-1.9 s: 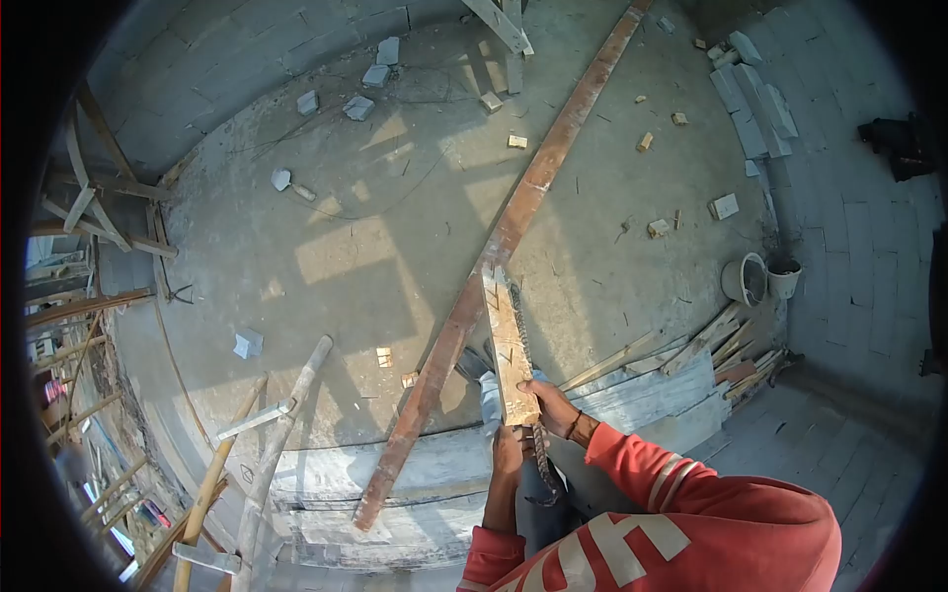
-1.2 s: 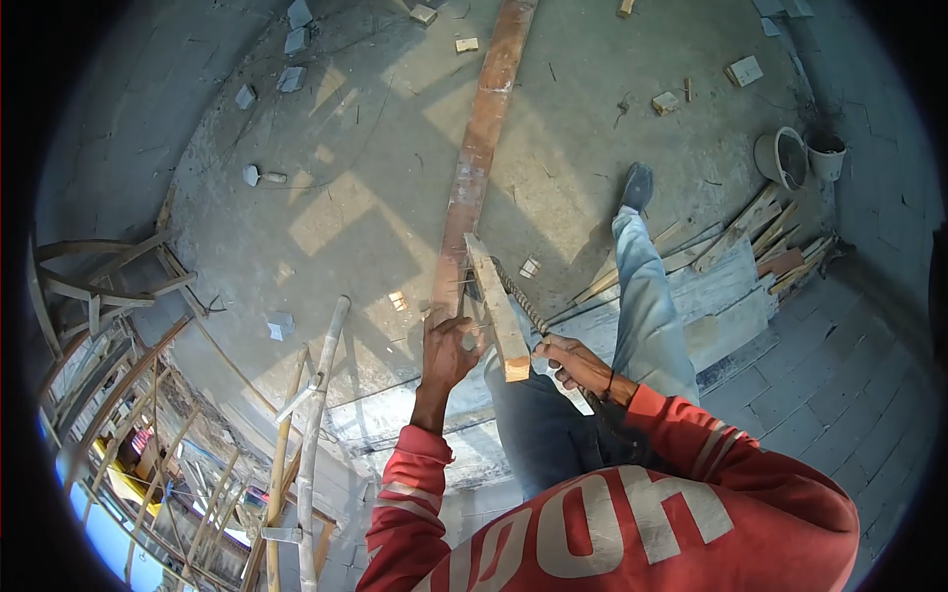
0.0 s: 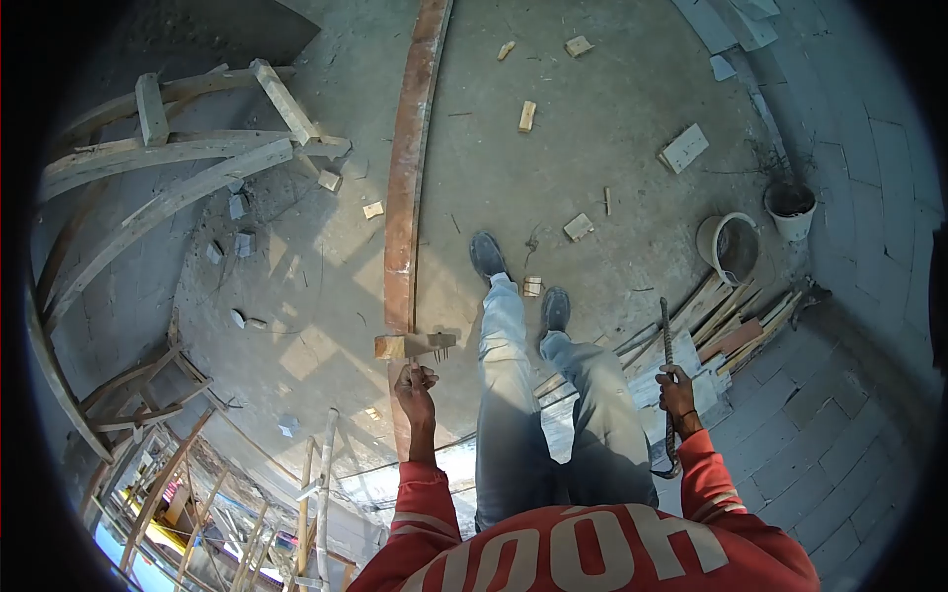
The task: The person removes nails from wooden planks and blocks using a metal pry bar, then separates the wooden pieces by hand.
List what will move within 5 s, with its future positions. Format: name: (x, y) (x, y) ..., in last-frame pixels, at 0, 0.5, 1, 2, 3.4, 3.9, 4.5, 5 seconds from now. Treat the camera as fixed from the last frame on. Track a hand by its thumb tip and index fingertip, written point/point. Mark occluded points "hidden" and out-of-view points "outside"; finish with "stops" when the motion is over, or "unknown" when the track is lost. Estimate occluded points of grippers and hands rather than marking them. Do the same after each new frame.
wooden plank with nails: (412, 345) (459, 233) (479, 160) (500, 152) stops
ribbed metal pry bar: (670, 377) (670, 325) (646, 190) (621, 173) (621, 173) (621, 173) (624, 171) (603, 165)
short white board with nailed blocks: (683, 148) (683, 148) (683, 148) (686, 146) (494, 165) (498, 174) (481, 162) (504, 170)
left hand: (408, 359)/(423, 368) (453, 245)/(452, 257) (470, 146)/(466, 159) (553, 142)/(557, 129) (478, 157)/(452, 140) (482, 169)/(461, 158) (464, 163)/(441, 168) (503, 170)/(476, 157)
right hand: (657, 373)/(659, 366) (659, 326)/(659, 328) (642, 206)/(644, 200) (673, 145)/(699, 159) (527, 184)/(517, 164) (522, 198)/(526, 177) (626, 182)/(638, 179) (611, 184)/(608, 191)

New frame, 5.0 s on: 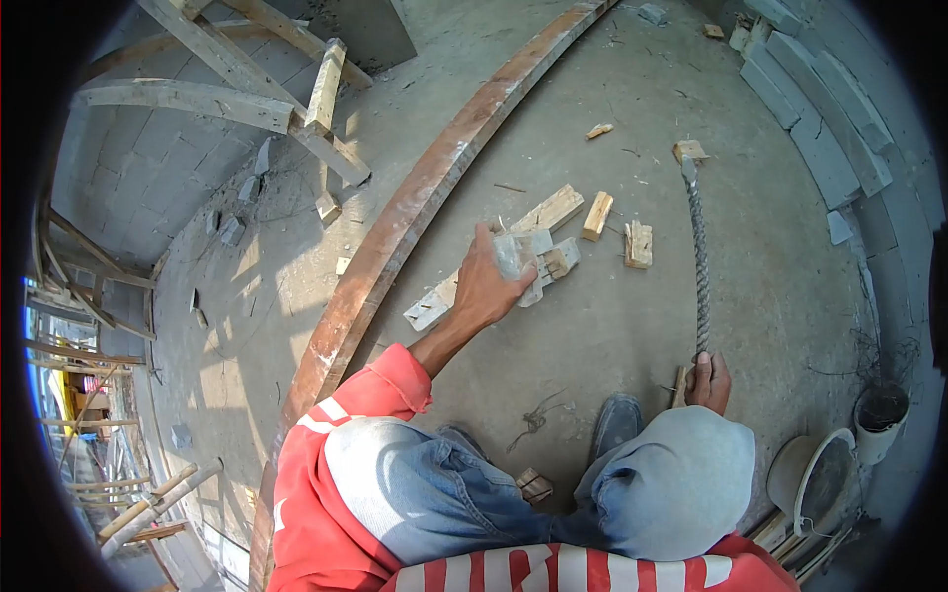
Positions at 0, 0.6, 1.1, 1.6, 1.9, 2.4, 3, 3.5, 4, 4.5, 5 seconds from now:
ribbed metal pry bar: (702, 311) (649, 316) (587, 343) (600, 328) (705, 252) (622, 291) (654, 271) (635, 279) (621, 289) (559, 304) (590, 304)
short white board with nailed blocks: (533, 262) (522, 281) (509, 278) (521, 264) (521, 239) (487, 236) (487, 238) (488, 243) (489, 242) (489, 245) (492, 252)
left hand: (531, 262)/(496, 223) (508, 271)/(464, 243) (487, 259)/(442, 248) (502, 249)/(458, 247) (480, 241)/(459, 244) (461, 245)/(428, 256) (462, 246)/(431, 249) (460, 249)/(443, 254) (463, 252)/(439, 255) (471, 257)/(442, 258) (489, 274)/(455, 259)
right hand: (705, 349)/(694, 363) (670, 366)/(680, 384) (629, 380)/(638, 393) (645, 372)/(651, 389) (699, 338)/(689, 359) (641, 334)/(644, 369) (667, 318)/(661, 363) (642, 327)/(647, 368) (637, 336)/(652, 371) (600, 341)/(621, 381) (618, 348)/(636, 383)

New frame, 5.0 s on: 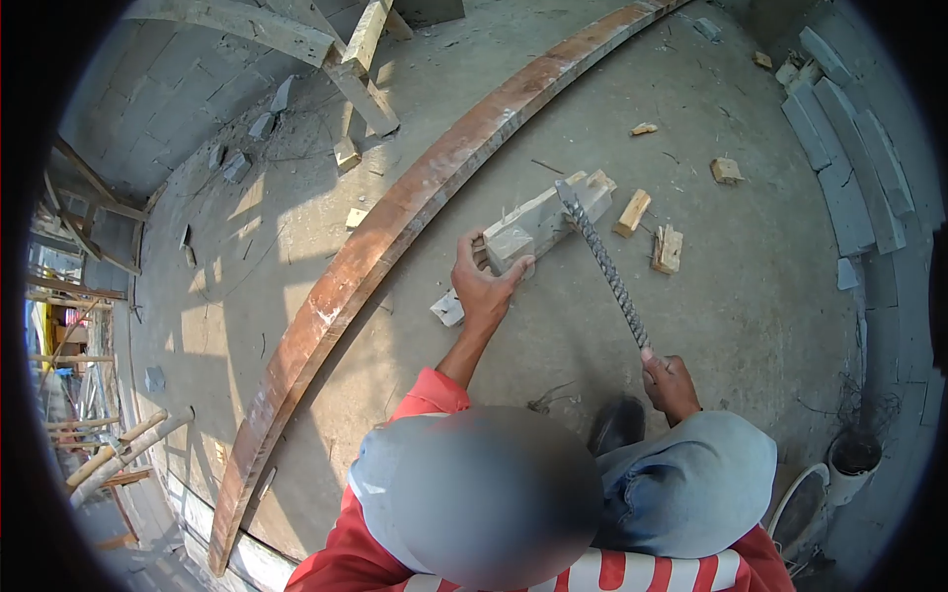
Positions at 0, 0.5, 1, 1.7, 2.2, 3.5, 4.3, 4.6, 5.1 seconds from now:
ribbed metal pry bar: (624, 300) (760, 300) (628, 203) (713, 215) (742, 291) (682, 205) (690, 218) (723, 272) (734, 235)
short white board with nailed blocks: (533, 229) (565, 289) (575, 293) (559, 291) (571, 293) (570, 296) (572, 296) (583, 304) (597, 323)
left hand: (527, 251)/(492, 230) (570, 345)/(544, 291) (575, 338)/(543, 285) (566, 329)/(538, 293) (573, 328)/(548, 297) (563, 329)/(546, 305) (567, 331)/(550, 299) (571, 333)/(559, 304) (591, 348)/(576, 323)
right hand: (642, 350)/(653, 387) (771, 253)/(757, 300) (596, 208)/(606, 236) (711, 185)/(705, 217) (747, 273)/(727, 283) (691, 165)/(682, 190) (707, 185)/(696, 206) (745, 249)/(726, 269) (747, 212)/(728, 237)

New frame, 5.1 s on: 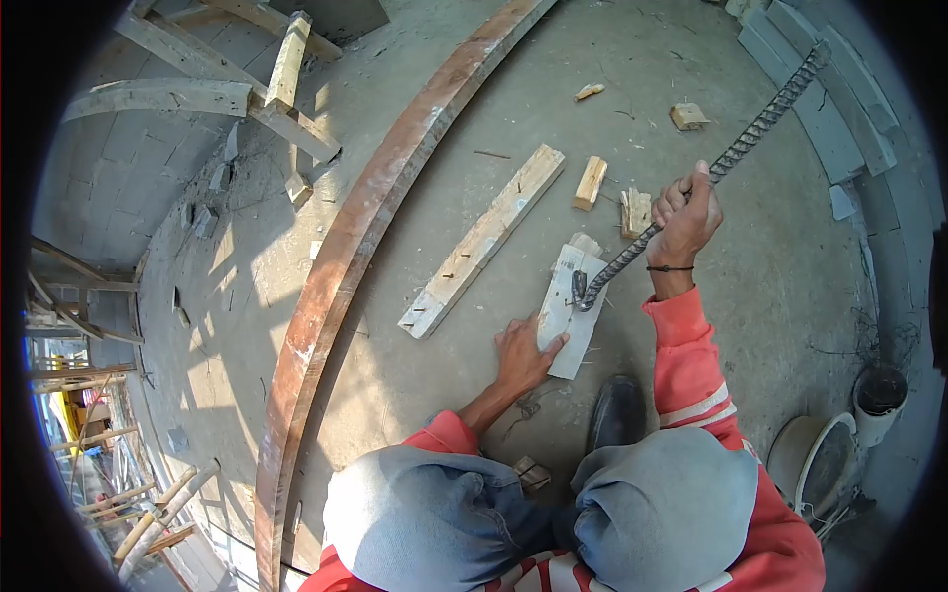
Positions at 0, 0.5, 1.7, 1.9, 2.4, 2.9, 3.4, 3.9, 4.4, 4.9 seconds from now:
wooden plank with nails: (483, 240) (483, 240) (485, 236) (485, 236) (415, 231) (375, 294) (358, 305) (378, 306) (395, 299) (399, 298)
ribbed metal pry bar: (696, 189) (605, 135) (699, 284) (682, 295) (686, 307) (689, 303) (586, 391) (700, 301) (722, 259) (588, 266)
short white board with nailed blocks: (572, 309) (556, 304) (556, 305) (556, 305) (556, 305) (556, 305) (556, 305) (632, 192) (585, 210) (585, 210)
left hand: (568, 337)/(549, 313) (554, 324)/(533, 321) (457, 304)/(427, 262) (459, 296)/(431, 261) (410, 347)/(367, 325) (403, 389)/(360, 369) (405, 384)/(377, 357) (416, 367)/(393, 357) (422, 353)/(413, 334) (430, 348)/(422, 331)
right hand: (706, 159)/(689, 193) (584, 101)/(592, 145) (690, 292)/(700, 297) (661, 301)/(682, 283) (698, 314)/(721, 304) (681, 327)/(702, 320) (607, 404)/(620, 394) (702, 330)/(705, 333) (742, 315)/(751, 301) (621, 305)/(618, 255)

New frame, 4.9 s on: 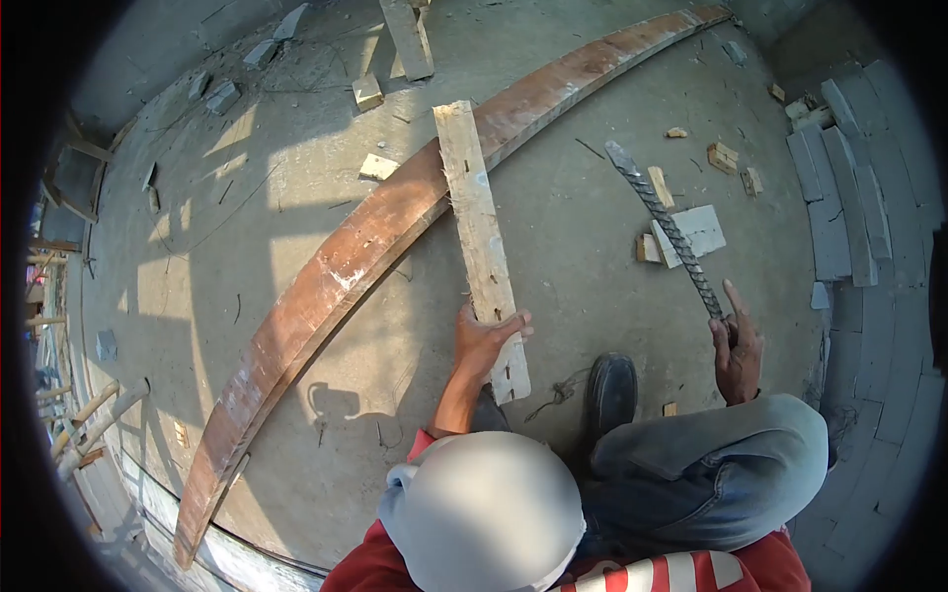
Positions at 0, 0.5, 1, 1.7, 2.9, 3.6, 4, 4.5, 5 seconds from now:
wooden plank with nails: (483, 249) (483, 253) (488, 251) (490, 258) (491, 255) (487, 246) (486, 250) (470, 278) (452, 280)
ribbed metal pry bar: (699, 281) (642, 250) (627, 196) (588, 222) (606, 210) (607, 256) (637, 259) (665, 234) (603, 246)
left hand: (522, 312)/(504, 291) (528, 309)/(506, 299) (536, 307)/(514, 298) (539, 310)/(509, 289) (539, 307)/(514, 294) (492, 328)/(469, 295) (488, 257)/(510, 248) (451, 323)/(415, 266) (482, 298)/(436, 283)
right hand: (716, 319)/(726, 282) (650, 272)/(646, 240) (647, 231)/(642, 189) (618, 250)/(605, 214) (633, 259)/(629, 220) (627, 291)/(625, 278) (645, 288)/(639, 275) (675, 273)/(669, 260) (631, 286)/(626, 256)

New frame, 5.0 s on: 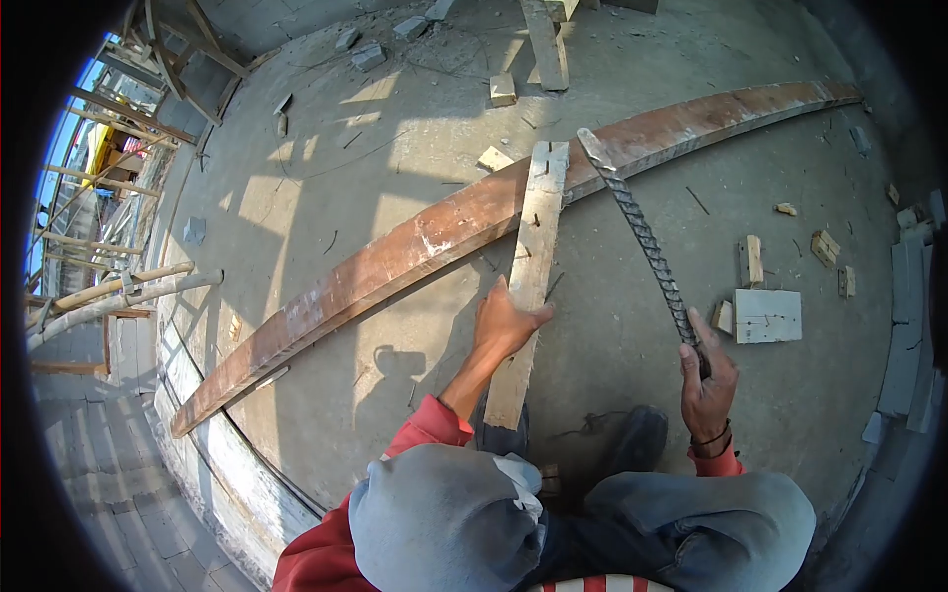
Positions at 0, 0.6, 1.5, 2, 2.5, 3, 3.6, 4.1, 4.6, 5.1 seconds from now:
wooden plank with nails: (529, 281) (528, 284) (530, 284) (529, 303) (550, 311) (552, 287) (552, 312) stops
ribbed metal pry bar: (671, 293) (720, 251) (655, 299) (818, 239) (761, 231) (683, 268) (698, 238) (666, 285) (666, 289) (659, 293)
left hand: (549, 307)/(514, 280) (549, 305)/(517, 281) (549, 308)/(517, 285) (556, 328)/(525, 313) (580, 336)/(545, 322) (575, 319)/(543, 314) (572, 329)/(549, 325) stops
right hand: (685, 341)/(690, 310) (718, 326)/(726, 288) (666, 329)/(668, 295) (791, 319)/(821, 270) (758, 304)/(774, 261) (708, 297)/(702, 254) (730, 274)/(715, 238) (689, 306)/(685, 267) (681, 316)/(678, 281) (676, 320)/(670, 283)

